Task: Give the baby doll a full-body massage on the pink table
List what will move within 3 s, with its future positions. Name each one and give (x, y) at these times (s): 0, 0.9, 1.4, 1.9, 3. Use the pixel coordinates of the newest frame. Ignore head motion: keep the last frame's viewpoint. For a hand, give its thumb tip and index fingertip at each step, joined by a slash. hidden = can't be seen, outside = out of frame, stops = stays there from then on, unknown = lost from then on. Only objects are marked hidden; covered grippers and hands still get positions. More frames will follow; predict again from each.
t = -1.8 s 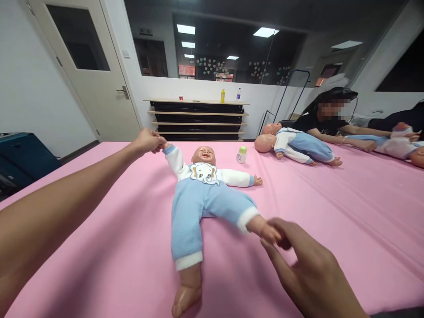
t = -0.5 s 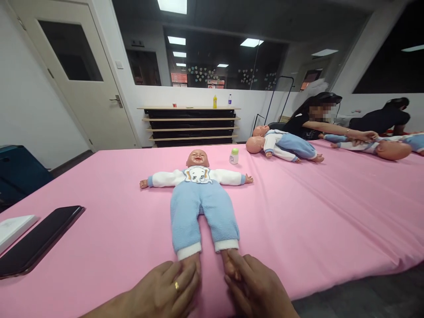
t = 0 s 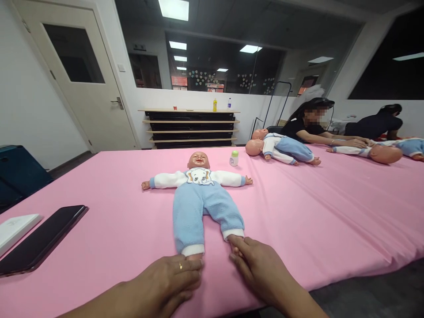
left hand: (191, 289)/(207, 284) (186, 242)/(202, 223) (179, 175)/(179, 177) (179, 178)/(176, 183) (178, 179)/(176, 184)

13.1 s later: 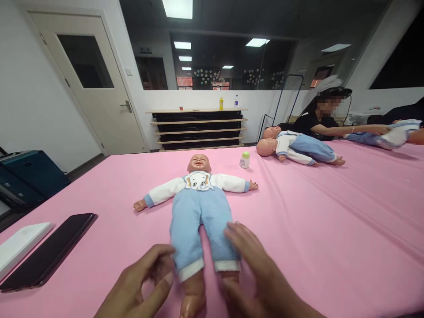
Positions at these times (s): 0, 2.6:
left hand: (174, 269)/(178, 242) (183, 244)/(185, 218)
right hand: (227, 283)/(227, 234) (224, 254)/(219, 221)

